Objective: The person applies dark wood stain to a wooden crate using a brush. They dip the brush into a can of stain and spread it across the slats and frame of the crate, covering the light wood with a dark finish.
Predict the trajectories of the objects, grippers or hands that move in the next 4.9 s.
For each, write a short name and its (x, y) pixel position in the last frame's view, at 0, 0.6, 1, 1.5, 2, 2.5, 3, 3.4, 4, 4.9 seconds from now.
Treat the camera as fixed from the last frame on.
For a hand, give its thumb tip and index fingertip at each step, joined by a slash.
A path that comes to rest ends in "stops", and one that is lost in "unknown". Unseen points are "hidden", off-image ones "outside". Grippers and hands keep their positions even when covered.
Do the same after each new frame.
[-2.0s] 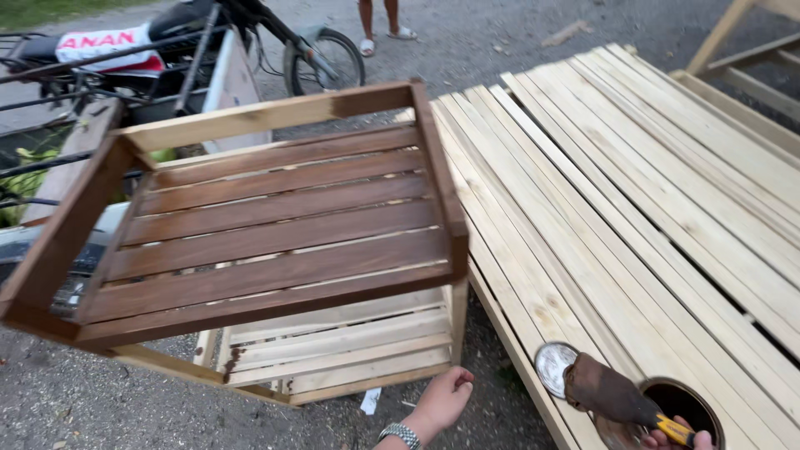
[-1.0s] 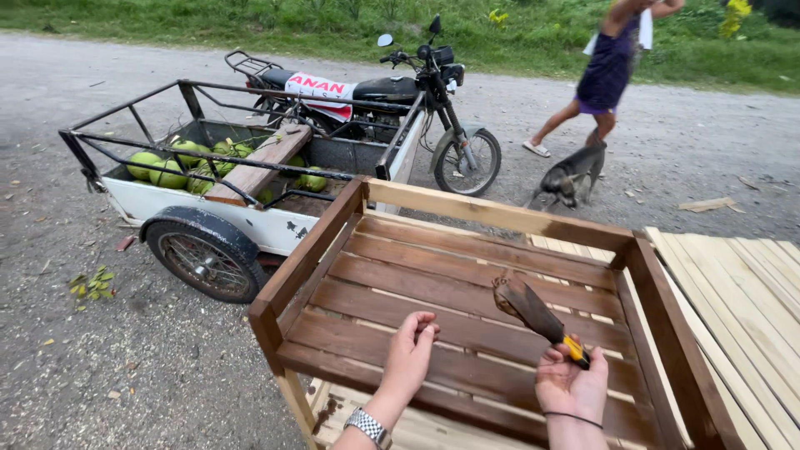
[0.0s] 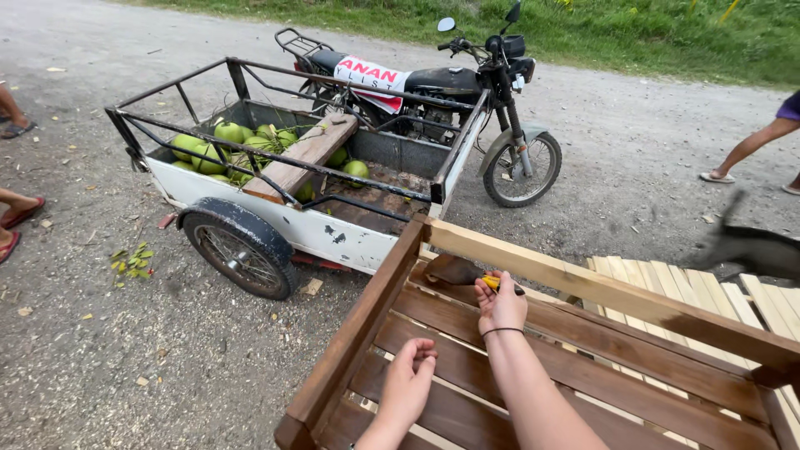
cloth-wrapped brush with yellow handle: (465, 274) (462, 274) (588, 323) (520, 301) (451, 278) (578, 323) (461, 289) (688, 354) (504, 302) (578, 341)
left hand: (432, 357)/(432, 343) (443, 365)/(447, 352) (483, 362)/(487, 350) (492, 368)/(497, 355) (441, 366)/(446, 353) (479, 371)/(485, 360) (435, 358)/(439, 348) (468, 367)/(472, 357) (430, 362)/(434, 353) (492, 379)/(497, 367)
right hand: (509, 262)/(496, 264) (502, 257)/(493, 260) (641, 309)/(629, 314) (577, 331)/(580, 326) (439, 306)/(437, 299) (555, 343)/(553, 335) (457, 308)/(457, 298) (665, 342)/(676, 343) (518, 286)/(525, 288) (604, 323)/(606, 325)

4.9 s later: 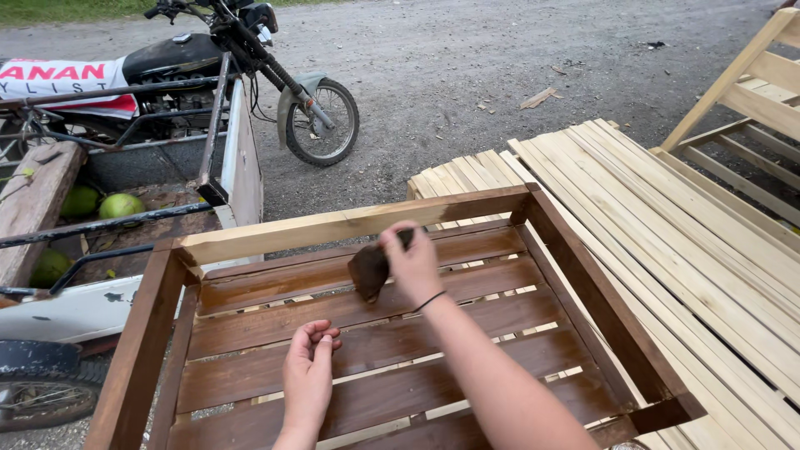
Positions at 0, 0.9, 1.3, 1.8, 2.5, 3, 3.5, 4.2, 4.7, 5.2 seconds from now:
cloth-wrapped brush with yellow handle: (376, 264) (425, 249) (446, 243) (450, 242) (509, 223) (390, 234) (528, 186) (458, 237) (510, 222) (516, 223)
left hand: (326, 338)/(328, 325) (336, 338)/(337, 326) (334, 339)/(336, 328) (325, 340)/(327, 327) (308, 342)/(312, 329) (313, 344)/(317, 331) (335, 331)/(339, 319) (326, 327)/(328, 315) (323, 333)/(326, 321) (329, 334)/(332, 322)
right hand: (387, 238)/(391, 237) (473, 246)/(480, 247) (435, 234)/(443, 240) (412, 251)/(426, 251) (544, 243)/(531, 241) (415, 249)/(400, 250) (546, 155)/(544, 169) (455, 255)/(452, 255) (501, 244)/(512, 225) (514, 250)/(518, 243)

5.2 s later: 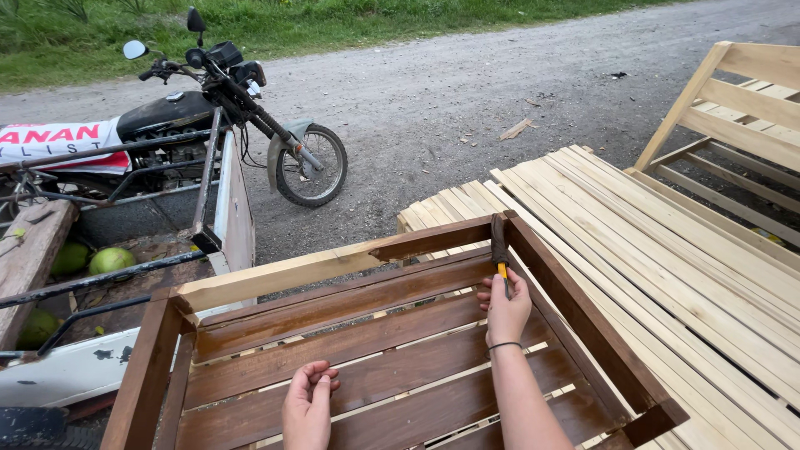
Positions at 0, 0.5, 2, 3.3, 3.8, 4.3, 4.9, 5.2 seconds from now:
cloth-wrapped brush with yellow handle: (499, 249) (509, 253) (406, 265) (358, 264) (411, 249) (336, 282) (253, 322) (240, 331)
left hand: (325, 372)/(327, 359) (331, 373)/(334, 361) (312, 374)/(314, 362) (265, 386)/(271, 372) (267, 382)/(271, 370) (274, 379)/(280, 368) (253, 391)/(259, 380) (241, 399)/(247, 388)
right hand: (499, 275)/(503, 267) (506, 265)/(520, 262) (422, 289)/(432, 282) (353, 301)/(364, 293) (414, 275)/(427, 268) (332, 318)/(343, 308) (278, 337)/(267, 312) (268, 330)/(252, 317)

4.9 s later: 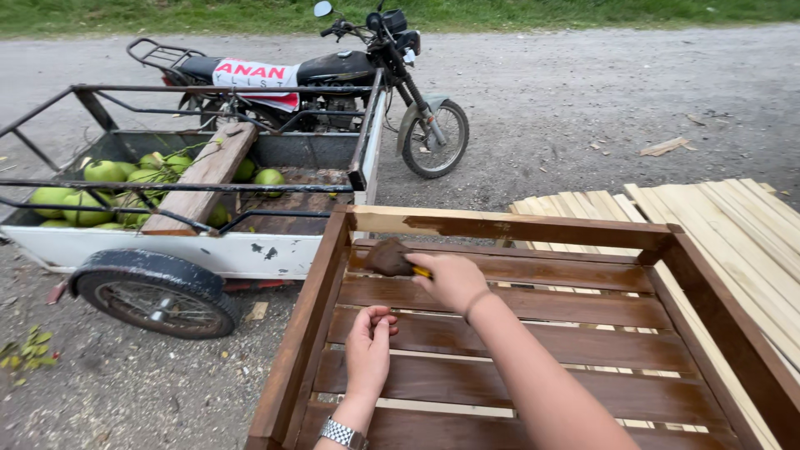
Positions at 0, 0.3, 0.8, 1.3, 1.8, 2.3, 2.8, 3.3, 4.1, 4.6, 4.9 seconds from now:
cloth-wrapped brush with yellow handle: (398, 261) (381, 266) (528, 274) (475, 251) (514, 243) (524, 238) (450, 246) (534, 258) (517, 255) (533, 252) (574, 238)
left hand: (383, 318)/(389, 311) (373, 321)/(379, 314) (429, 313)/(434, 307) (414, 319)/(419, 313) (409, 323)/(413, 315) (410, 320)/(415, 314) (414, 309)/(419, 304) (397, 305)/(402, 300) (411, 292)/(414, 286) (389, 300)/(392, 293) (385, 303)/(388, 297)
right hand: (415, 281)/(409, 257) (404, 273)/(391, 258) (552, 281)/(538, 268) (492, 272)/(498, 272) (506, 265)/(506, 274) (525, 262)/(520, 273) (461, 272)/(461, 278) (524, 280)/(517, 289) (506, 271)/(501, 281) (538, 270)/(532, 279) (576, 270)/(603, 249)

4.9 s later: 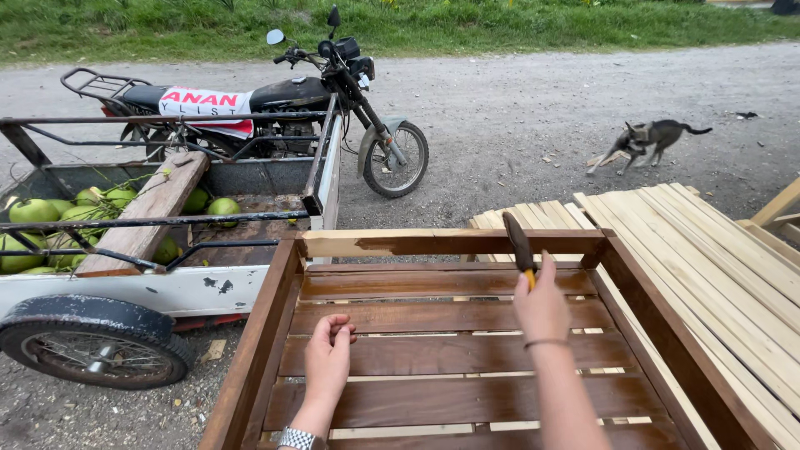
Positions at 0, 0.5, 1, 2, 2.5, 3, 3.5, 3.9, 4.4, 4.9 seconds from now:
cloth-wrapped brush with yellow handle: (520, 249) (437, 238) (507, 236) (517, 242) (585, 244) (481, 235) (366, 238) (433, 239) (307, 233) (411, 238)
left hand: (344, 328)/(347, 321) (369, 321)/(372, 314) (360, 327)/(364, 320) (406, 323)/(409, 317) (400, 326)/(403, 318) (373, 324)/(377, 317) (351, 331)/(355, 326) (359, 320)/(363, 313) (338, 341)/(342, 334) (369, 332)/(372, 328)
right hand: (524, 279)/(547, 257) (457, 254)/(450, 237) (516, 254)/(507, 242) (532, 263)/(529, 244) (594, 264)/(590, 247) (484, 259)/(489, 253) (389, 256)/(384, 248) (441, 257)/(439, 254) (319, 247)/(321, 244) (431, 253)/(425, 238)

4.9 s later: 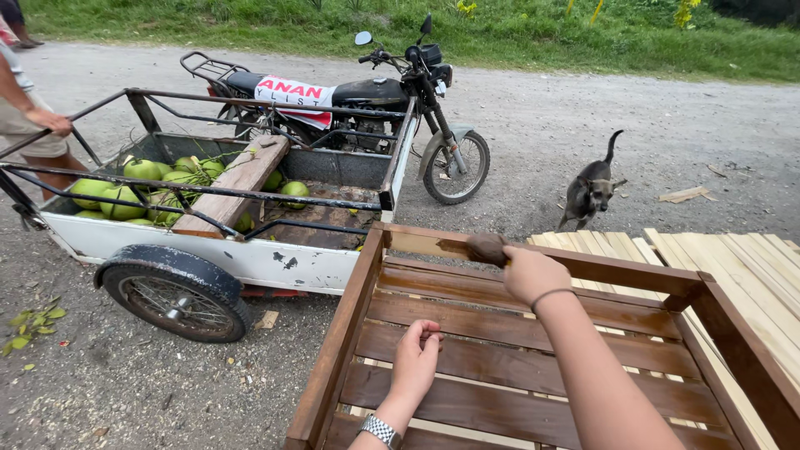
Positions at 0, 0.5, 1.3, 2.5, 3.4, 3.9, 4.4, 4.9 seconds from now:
cloth-wrapped brush with yellow handle: (490, 250) (396, 253) (487, 274) (509, 271) (451, 270) (492, 281) (383, 267) (482, 279)
left hand: (435, 334)/(437, 331) (397, 339)/(400, 334) (432, 334)/(436, 330) (433, 332)/(436, 328) (397, 344)/(401, 338) (422, 343)/(427, 338) (385, 348)/(389, 343) (414, 336)/(418, 330)
right hand: (510, 268)/(504, 253) (407, 267)/(403, 265) (502, 303)/(504, 293) (519, 302)/(529, 279) (463, 293)/(468, 276) (485, 316)/(502, 298) (380, 294)/(391, 275) (489, 303)/(499, 283)

